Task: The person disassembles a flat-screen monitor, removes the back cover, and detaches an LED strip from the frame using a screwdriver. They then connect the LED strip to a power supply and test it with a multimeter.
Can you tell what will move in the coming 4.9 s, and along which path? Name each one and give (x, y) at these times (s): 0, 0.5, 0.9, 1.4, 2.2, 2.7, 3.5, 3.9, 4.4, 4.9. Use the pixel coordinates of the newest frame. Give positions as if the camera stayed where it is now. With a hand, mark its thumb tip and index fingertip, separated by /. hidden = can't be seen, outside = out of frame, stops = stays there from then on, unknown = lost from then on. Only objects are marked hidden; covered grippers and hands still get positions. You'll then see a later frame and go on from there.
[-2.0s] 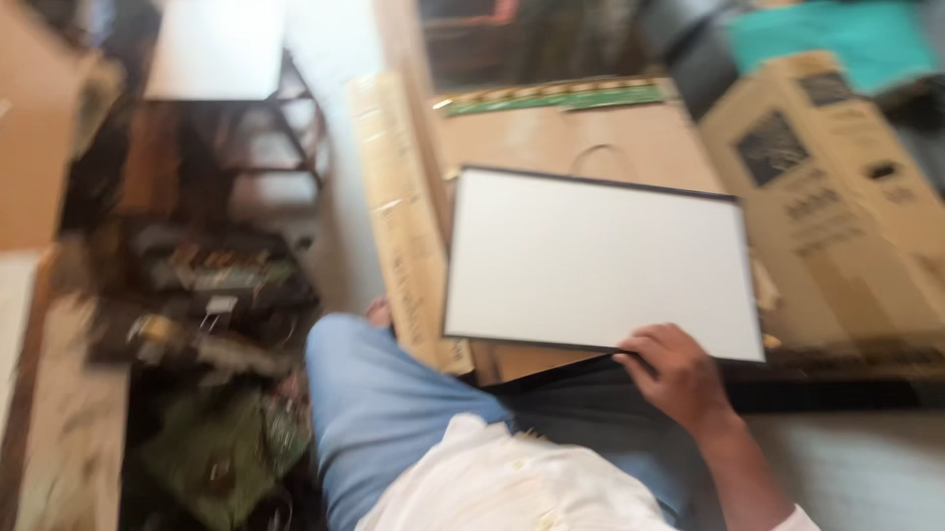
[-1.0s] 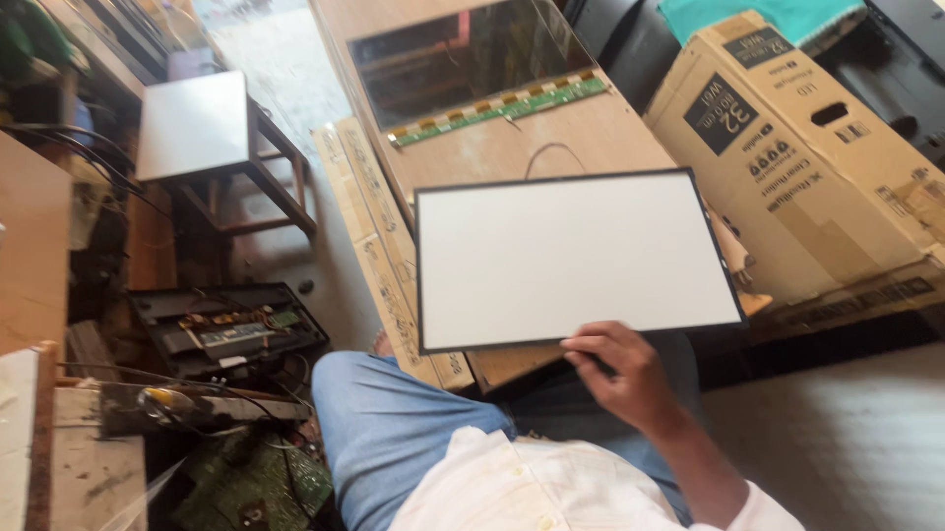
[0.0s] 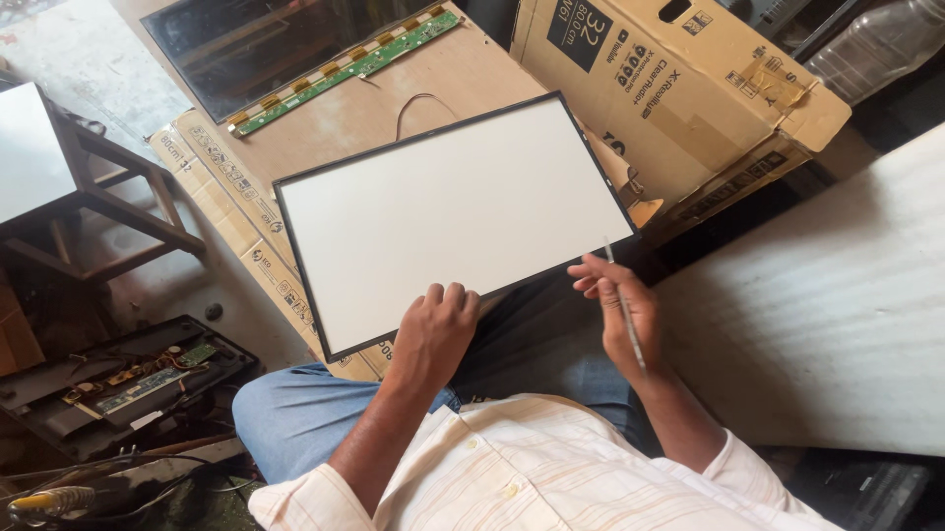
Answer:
white backlight panel with black frame: (450, 226) (463, 242) (473, 260) (453, 191) (452, 193) (447, 198) (456, 195) (447, 197) stops
thin metal pry tool: (626, 307) (578, 303) (618, 283) (650, 178) (662, 128) (641, 185) (788, 130) (753, 143) (718, 146) (693, 164)
left hand: (456, 317)/(461, 306) (467, 329)/(473, 311) (463, 324)/(476, 293) (429, 174)/(423, 167) (501, 117)/(470, 138) (503, 110)/(474, 136) (502, 109)/(480, 127) (494, 117)/(471, 132) stops
right hand: (596, 279)/(583, 260) (543, 288)/(546, 273) (568, 262)/(581, 250) (606, 92)/(599, 48) (558, 129)/(573, 109) (551, 127)/(563, 120) (714, 86)/(726, 77) (664, 95)/(674, 88) (627, 104)/(641, 95) (615, 107)/(630, 112)

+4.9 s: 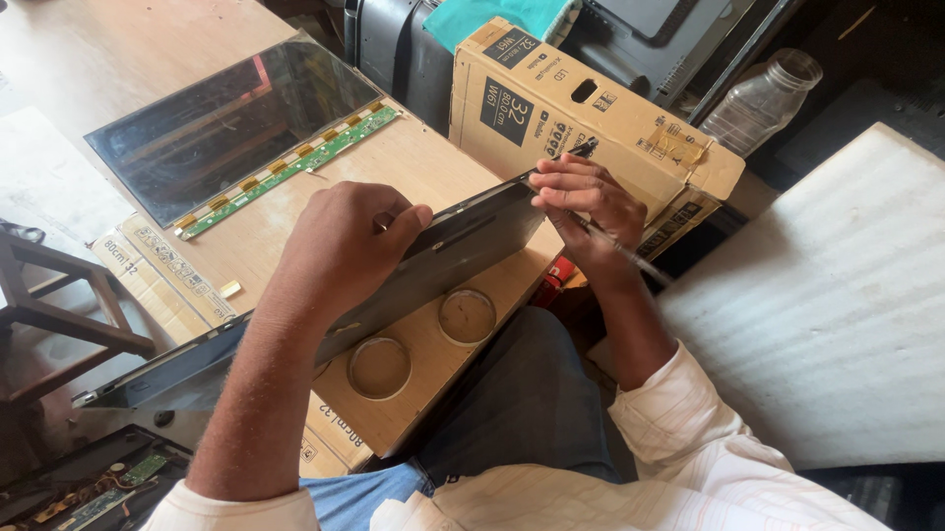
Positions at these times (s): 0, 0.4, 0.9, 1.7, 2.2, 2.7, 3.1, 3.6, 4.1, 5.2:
white backlight panel with black frame: (381, 289) (381, 289) (379, 292) (378, 290) (360, 281) (346, 294) (349, 302) (352, 309) (324, 319) (337, 312)
thin metal pry tool: (605, 237) (597, 244) (653, 217) (517, 285) (507, 306) (451, 280) (451, 295) (447, 322) (430, 319) (373, 333)
left hand: (424, 212)/(407, 229) (424, 214)/(407, 230) (422, 211)/(405, 225) (393, 183)/(390, 210) (275, 285)/(256, 272) (285, 289)/(265, 278) (289, 282)/(284, 302) (278, 284)/(284, 312) (222, 339)/(154, 324) (231, 334)/(161, 323)
right hand: (531, 194)/(544, 198) (524, 196)/(536, 198) (560, 172)/(570, 172) (477, 222)/(472, 216) (453, 237)/(447, 190) (353, 266)/(361, 260) (355, 282)/(358, 276) (350, 288)/(350, 287) (324, 304)/(332, 303) (260, 328)/(254, 325)

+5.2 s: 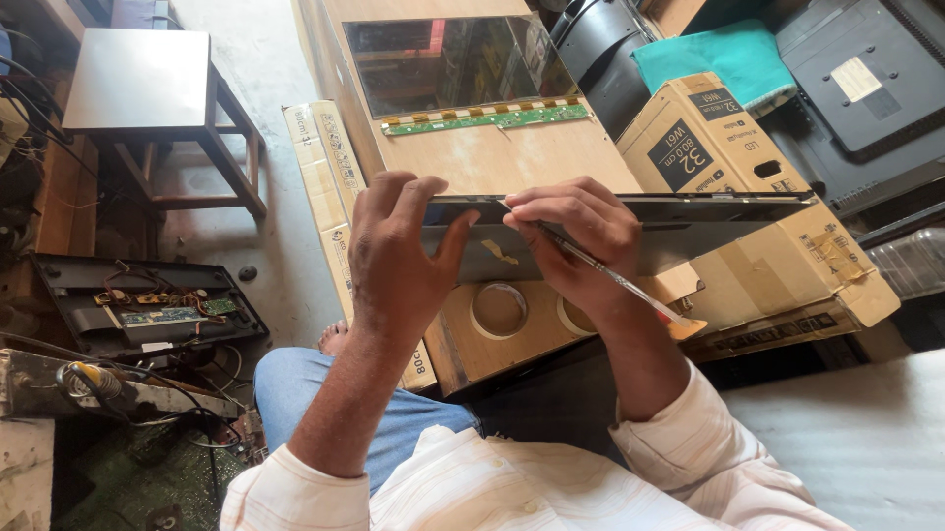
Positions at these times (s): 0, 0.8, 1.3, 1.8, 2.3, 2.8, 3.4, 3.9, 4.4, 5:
white backlight panel with black frame: (569, 236) (568, 235) (571, 237) (571, 235) (566, 238) (568, 237) (580, 239) (603, 261) (573, 322) (526, 318)
thin metal pry tool: (598, 264) (597, 260) (604, 250) (584, 273) (611, 274) (590, 230) (603, 228) (851, 379) (802, 425) (690, 394)
left hand: (469, 216)/(437, 181) (443, 203)/(412, 176) (455, 203)/(415, 179) (429, 208)/(373, 157) (446, 206)/(413, 182) (446, 206)/(410, 180) (437, 210)/(413, 183) (426, 256)/(400, 233) (403, 359)/(377, 305) (382, 374)/(366, 347)
right hand: (506, 220)/(519, 213) (506, 216)/(512, 208) (509, 211)/(517, 205) (501, 222)/(515, 223) (521, 192)/(522, 177) (506, 203)/(511, 195) (532, 193)/(531, 183) (851, 326)/(805, 307) (804, 367)/(731, 334) (671, 362)/(684, 348)

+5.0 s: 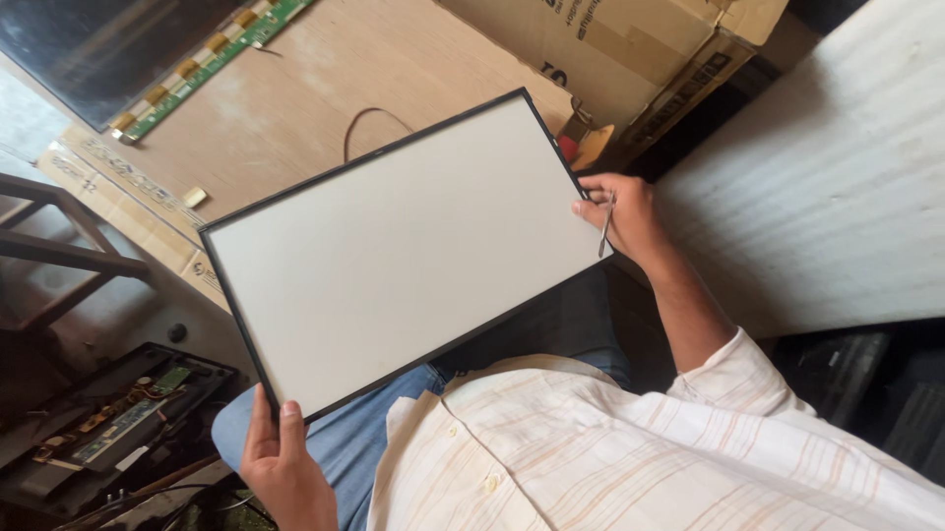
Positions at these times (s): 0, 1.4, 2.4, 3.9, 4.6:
white backlight panel with black frame: (406, 254) (414, 246) (366, 168) (296, 280) (255, 291)
thin metal pry tool: (607, 224) (580, 178) (588, 119) (68, 140) (69, 177)
left hand: (291, 403)/(263, 383) (253, 296)/(237, 287) (190, 332)/(86, 298) (123, 368)/(22, 335) (138, 371)/(48, 334)
right hand: (575, 205)/(583, 181) (551, 170)/(568, 153) (556, 82)/(571, 57) (97, 268)/(103, 262) (143, 272)/(125, 216)

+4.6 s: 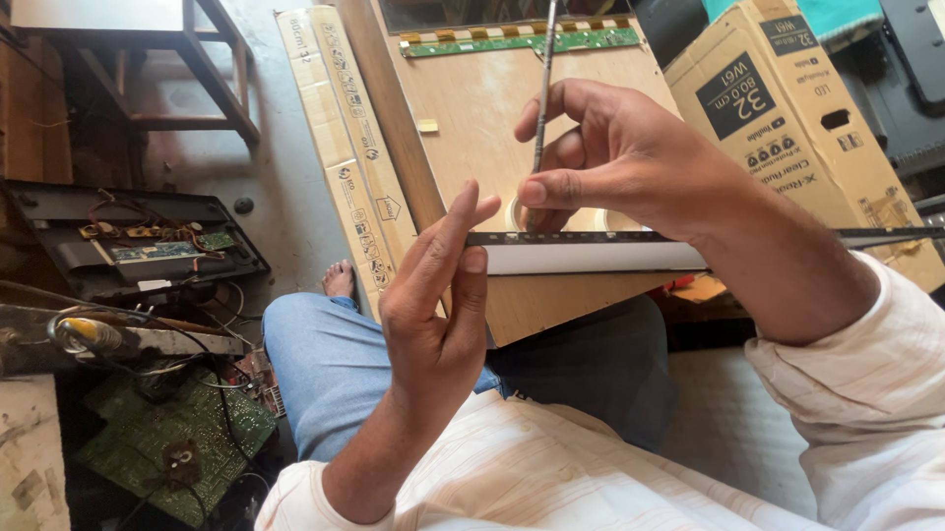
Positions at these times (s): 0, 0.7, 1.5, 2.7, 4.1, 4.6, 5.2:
white backlight panel with black frame: (650, 252) (653, 242) (656, 231) (707, 223) (703, 211) (694, 211) (693, 211)
thin metal pry tool: (543, 96) (523, 106) (536, 107) (598, 103) (635, 107) (599, 104) (586, 107)
left hand: (481, 248)/(472, 186) (493, 253)/(498, 230) (492, 260)/(475, 235) (484, 259)/(469, 246) (470, 264)/(461, 245) stops
right hand: (537, 185)/(525, 138) (531, 205)/(512, 162) (538, 216)/(532, 158) (601, 193)/(584, 151) (619, 201)/(618, 161) (594, 187)/(584, 151) (585, 189)/(570, 156)

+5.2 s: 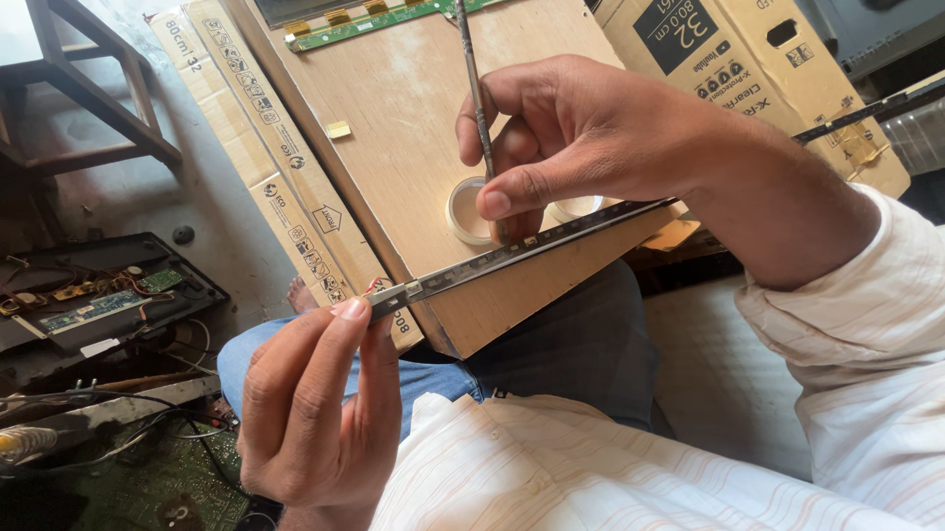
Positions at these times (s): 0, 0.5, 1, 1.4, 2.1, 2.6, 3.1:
white backlight panel with black frame: (623, 209) (621, 215) (627, 208) (671, 194) (649, 171) (637, 185) (636, 185)
thin metal pry tool: (477, 103) (461, 121) (479, 98) (511, 30) (623, 15) (612, 24) (578, 45)
left hand: (385, 314)/(356, 304) (386, 321)/(357, 310) (406, 307)/(372, 292) (476, 273)/(492, 219) (450, 294)/(472, 246) (449, 302)/(464, 261) (447, 301)/(463, 258)
right hand: (495, 204)/(475, 162) (494, 227)/(476, 205) (486, 183)/(475, 170) (507, 135)/(493, 120) (621, 104)/(596, 131) (612, 118)/(591, 140) (600, 133)/(553, 126)

